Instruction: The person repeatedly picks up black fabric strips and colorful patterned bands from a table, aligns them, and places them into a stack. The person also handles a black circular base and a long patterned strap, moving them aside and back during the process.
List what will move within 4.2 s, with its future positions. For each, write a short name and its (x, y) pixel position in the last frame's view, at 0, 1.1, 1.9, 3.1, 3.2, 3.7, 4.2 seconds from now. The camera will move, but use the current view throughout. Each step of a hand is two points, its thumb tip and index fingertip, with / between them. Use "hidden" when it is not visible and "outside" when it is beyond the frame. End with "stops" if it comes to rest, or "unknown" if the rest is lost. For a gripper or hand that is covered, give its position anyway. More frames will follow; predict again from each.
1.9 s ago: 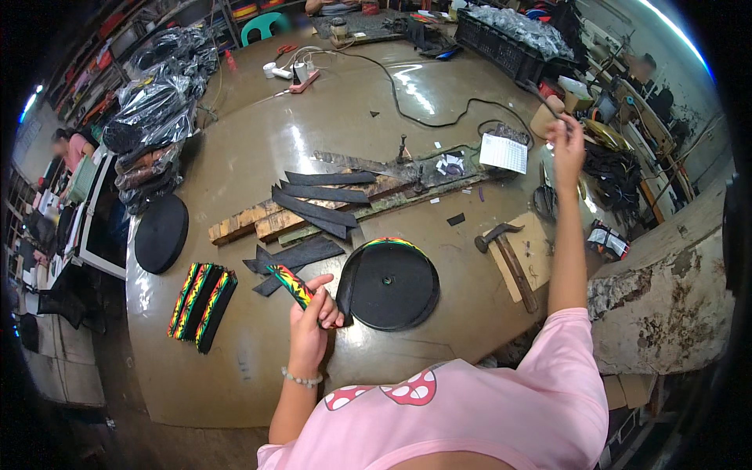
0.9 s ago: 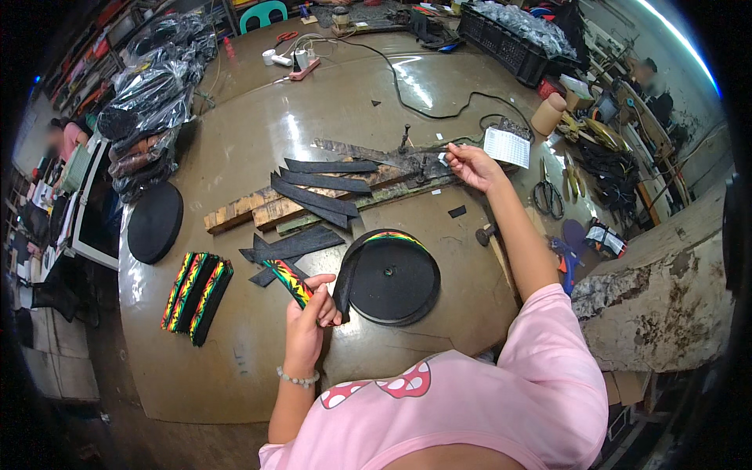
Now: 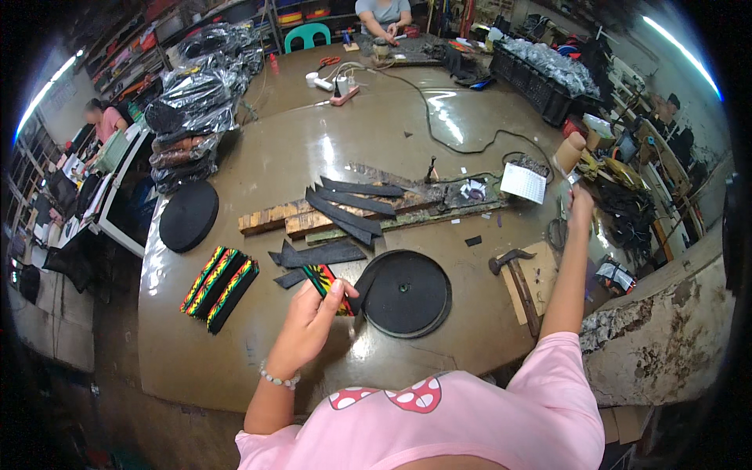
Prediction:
bundle of cut webbing strips: hidden hidden hidden hidden hidden (406, 178) (374, 184)
left hand: (338, 281)/(348, 292) (351, 133)/(343, 133) (374, 172)/(362, 183) (372, 174)/(356, 183) stops
right hand: (572, 184)/(569, 187) (450, 193)/(457, 199) (456, 174)/(459, 182) (455, 190)/(465, 201) (455, 190)/(465, 200) (469, 174)/(476, 184) (384, 167)/(389, 176)

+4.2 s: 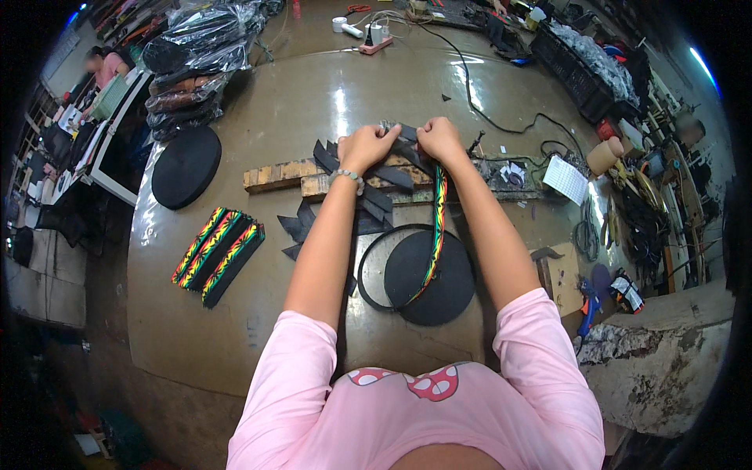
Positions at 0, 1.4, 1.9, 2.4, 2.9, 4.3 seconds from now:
bundle of cut webbing strips: (405, 148) (440, 148) (439, 149) (425, 129) (299, 179) (317, 230)
black cut webbing strip: (421, 155) (421, 155) (421, 155) (421, 155) (421, 155) (381, 140)
left hand: (401, 133)/(380, 145) (407, 138)/(379, 144) (405, 137)/(377, 150) (416, 94)/(399, 94) (260, 152)/(302, 141) (286, 160)/(301, 164)
right hand: (418, 130)/(422, 141) (498, 180)/(502, 195) (510, 189)/(518, 198) (454, 134)/(467, 104) (309, 190)/(318, 190) (391, 160)/(404, 140)

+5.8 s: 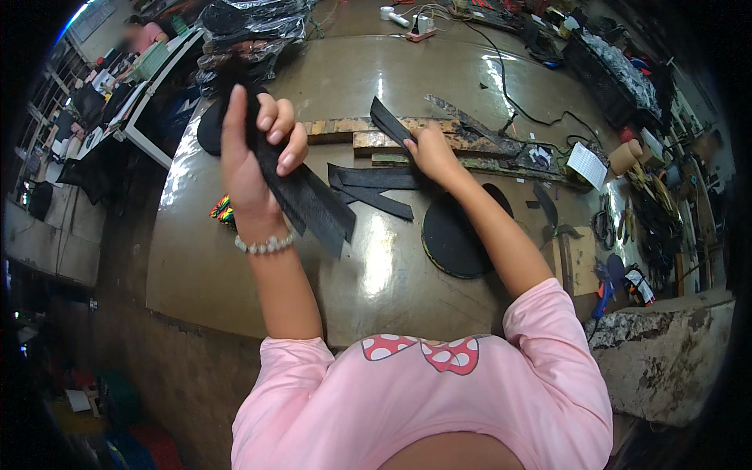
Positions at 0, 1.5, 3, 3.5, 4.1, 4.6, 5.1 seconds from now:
bundle of cut webbing strips: (288, 176) (243, 175) (382, 181) (345, 253) (327, 262) (305, 227) (348, 254)
black cut webbing strip: (376, 177) (354, 179) hidden hidden hidden hidden hidden
black cut webbing strip: (378, 201) (345, 191) hidden hidden hidden hidden hidden
left hand: (239, 92)/(268, 122) (188, 123)/(202, 123) (366, 209)/(364, 177) (331, 274)/(316, 252) (327, 274)/(308, 242) (332, 251)/(324, 226) (339, 276)/(328, 251)
right hand: (409, 141)/(413, 132) (368, 199)/(372, 187) (385, 195)/(377, 181) (368, 260)/(371, 226) (352, 267)/(345, 237) (335, 276)/(327, 247) (363, 258)/(358, 242)

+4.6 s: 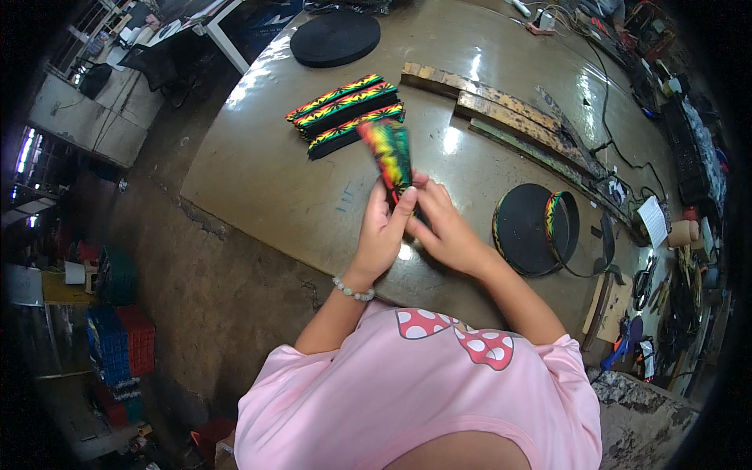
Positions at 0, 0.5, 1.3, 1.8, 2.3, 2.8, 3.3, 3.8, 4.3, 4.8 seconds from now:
bundle of cut webbing strips: (391, 159) (418, 204) (396, 191) (349, 122) (355, 125) (351, 125) (352, 127) (366, 118) stops
left hand: (411, 193)/(409, 166) (401, 222)/(399, 194) (363, 205)/(363, 181) (315, 134)/(303, 134) (318, 136)/(303, 143) (317, 140)/(303, 145) (332, 159)/(285, 131) (344, 146)/(345, 72) (347, 139)/(338, 81) (353, 138)/(340, 82)
right hand: (403, 220)/(406, 187) (432, 213)/(432, 195) (428, 199)/(428, 175) (383, 102)/(402, 89) (384, 111)/(410, 101) (380, 115)/(404, 109) (390, 128)/(408, 96) (391, 126)/(407, 96) (394, 124)/(404, 105) (396, 123)/(401, 116)

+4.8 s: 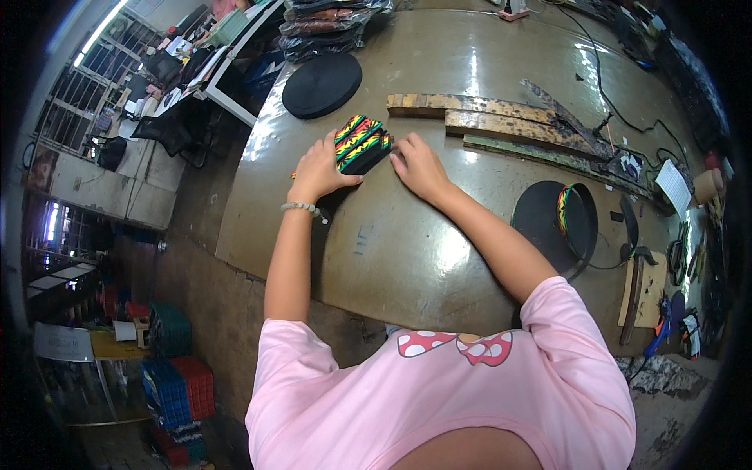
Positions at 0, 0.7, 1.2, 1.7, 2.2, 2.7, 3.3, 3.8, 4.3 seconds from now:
roll of black and patterned webbing: (553, 228) (544, 230) (549, 234) (545, 225) (539, 245) (546, 243) (545, 261) (548, 295) (567, 364)
bundle of cut webbing strips: (365, 156) (351, 168) stops
left hand: (359, 181)/(333, 130) (483, 190)/(482, 175) (505, 239)/(520, 224) (546, 311)/(567, 281) (597, 373)/(601, 353) (628, 358)/(632, 341) (613, 279)/(605, 269) (556, 202)/(549, 193) (330, 101)/(326, 95)
right hand: (394, 157)/(398, 148) (557, 203)/(572, 201) (487, 230)/(486, 208) (585, 364)/(589, 367) (629, 386)/(637, 383) (574, 359)/(580, 355) (579, 357)/(581, 351) (580, 366)/(588, 362) (584, 356)/(571, 341)

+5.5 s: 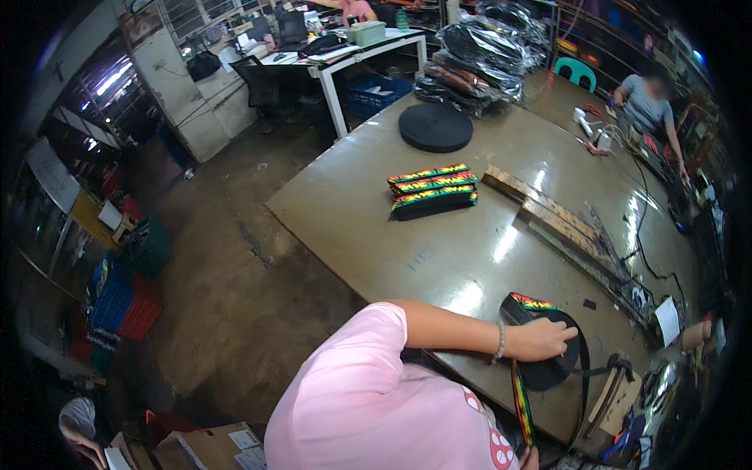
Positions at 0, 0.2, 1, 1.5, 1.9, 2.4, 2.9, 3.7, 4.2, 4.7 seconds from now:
roll of black and patterned webbing: (546, 352) (550, 349) (552, 351) (561, 333) (560, 334) (566, 334) (563, 334) (565, 332) (563, 332) (570, 342)
left hand: (554, 355)/(550, 346) (554, 359)/(550, 348) (545, 354)/(548, 344) (553, 339)/(555, 330) (551, 337)/(556, 328) (552, 342)/(564, 330) (551, 339)/(564, 327) (552, 340)/(566, 326) (553, 341)/(565, 327) (653, 332)/(650, 316)
right hand: (518, 449)/(529, 442) (515, 444)/(525, 436) (488, 423)/(494, 415) (497, 434)/(510, 423) (492, 437)/(510, 423) (504, 447)/(523, 429) (518, 443)/(514, 444) (516, 443)/(513, 443) (523, 447)/(520, 449) (595, 333)/(630, 297)

